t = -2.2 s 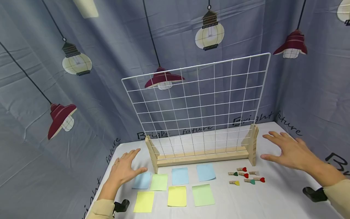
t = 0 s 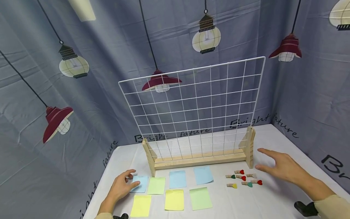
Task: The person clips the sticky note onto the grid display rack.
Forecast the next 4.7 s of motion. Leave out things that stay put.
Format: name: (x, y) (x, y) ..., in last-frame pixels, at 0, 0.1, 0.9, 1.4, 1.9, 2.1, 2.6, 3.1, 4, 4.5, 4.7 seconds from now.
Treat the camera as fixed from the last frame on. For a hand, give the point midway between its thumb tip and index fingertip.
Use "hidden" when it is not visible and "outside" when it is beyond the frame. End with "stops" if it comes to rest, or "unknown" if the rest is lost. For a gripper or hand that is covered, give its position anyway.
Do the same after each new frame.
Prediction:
blue sticky note: (139, 184) (139, 184) (140, 185) (140, 185) (139, 185) (140, 185) (139, 184) (139, 181) (145, 176) (149, 173) (150, 172)
left hand: (142, 177) (142, 177) (140, 181) (140, 180) (139, 180) (139, 179) (138, 177) (138, 175) (143, 169) (147, 167) (148, 166)

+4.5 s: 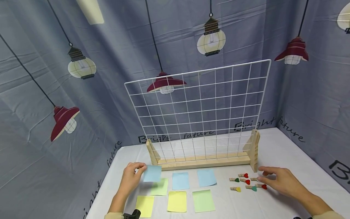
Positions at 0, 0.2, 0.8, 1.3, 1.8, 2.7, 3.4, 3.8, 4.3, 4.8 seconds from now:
blue sticky note: (153, 173) (154, 173) (157, 171) (159, 171) (160, 172) (160, 171) (162, 169) stops
wooden clip with white heart: (255, 179) (255, 179) (255, 179) (256, 180) (256, 180) (256, 178) (260, 172) (259, 170) (257, 171) (251, 169)
left hand: (150, 167) (152, 166) (155, 165) (157, 164) (158, 165) (158, 164) (160, 163) stops
right hand: (262, 174) (263, 175) (263, 176) (263, 177) (263, 179) (263, 176) (269, 172) (269, 171) (264, 171) (257, 167)

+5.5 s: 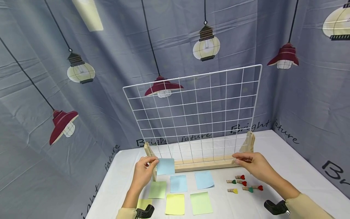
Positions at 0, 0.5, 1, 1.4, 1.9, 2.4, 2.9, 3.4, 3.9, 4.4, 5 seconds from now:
blue sticky note: (166, 167) (167, 163) (168, 158) (170, 154) (171, 148) (171, 143) (170, 139) (170, 137) stops
wooden clip with white heart: (235, 161) (220, 158) (207, 148) (202, 146) (194, 142) (183, 138) (176, 133) (172, 128) (171, 125) stops
left hand: (163, 160) (164, 157) (166, 152) (167, 148) (167, 143) (167, 138) (166, 134) (166, 132) stops
right hand: (238, 159) (225, 156) (213, 147) (208, 144) (200, 140) (189, 136) (181, 131) (177, 126) (175, 124) (174, 125) (172, 126)

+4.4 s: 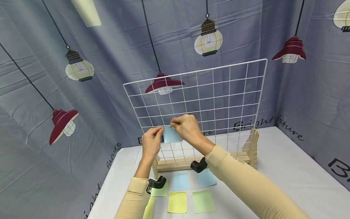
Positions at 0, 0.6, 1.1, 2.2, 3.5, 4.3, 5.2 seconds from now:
left hand: (168, 129) (168, 129) (167, 129) (167, 133) (177, 145) (179, 149) (172, 158)
right hand: (175, 124) (173, 124) (172, 123) (180, 129) (210, 144) (222, 147) (234, 149)

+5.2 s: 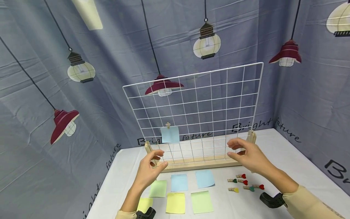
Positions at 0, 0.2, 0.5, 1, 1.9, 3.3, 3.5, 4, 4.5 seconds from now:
left hand: (171, 158) (167, 163) (162, 168) (162, 170) (154, 180) (145, 198) (145, 200) (145, 202) (144, 198)
right hand: (232, 149) (233, 150) (234, 150) (235, 150) (239, 152) (246, 156) (246, 156) stops

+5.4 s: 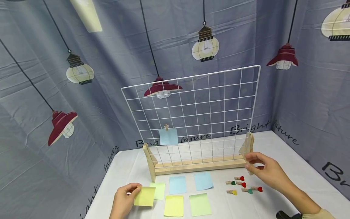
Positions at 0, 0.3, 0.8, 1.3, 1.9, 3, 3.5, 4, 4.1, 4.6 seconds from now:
yellow sticky note: (144, 196) (147, 192) (156, 184) (160, 178) (163, 171) stops
left hand: (145, 187) (148, 183) (155, 176) (160, 168) (162, 163) stops
right hand: (249, 162) (250, 163) (252, 165) (253, 166) (254, 169) (260, 183) (263, 187) (263, 189) (263, 190) (262, 185)

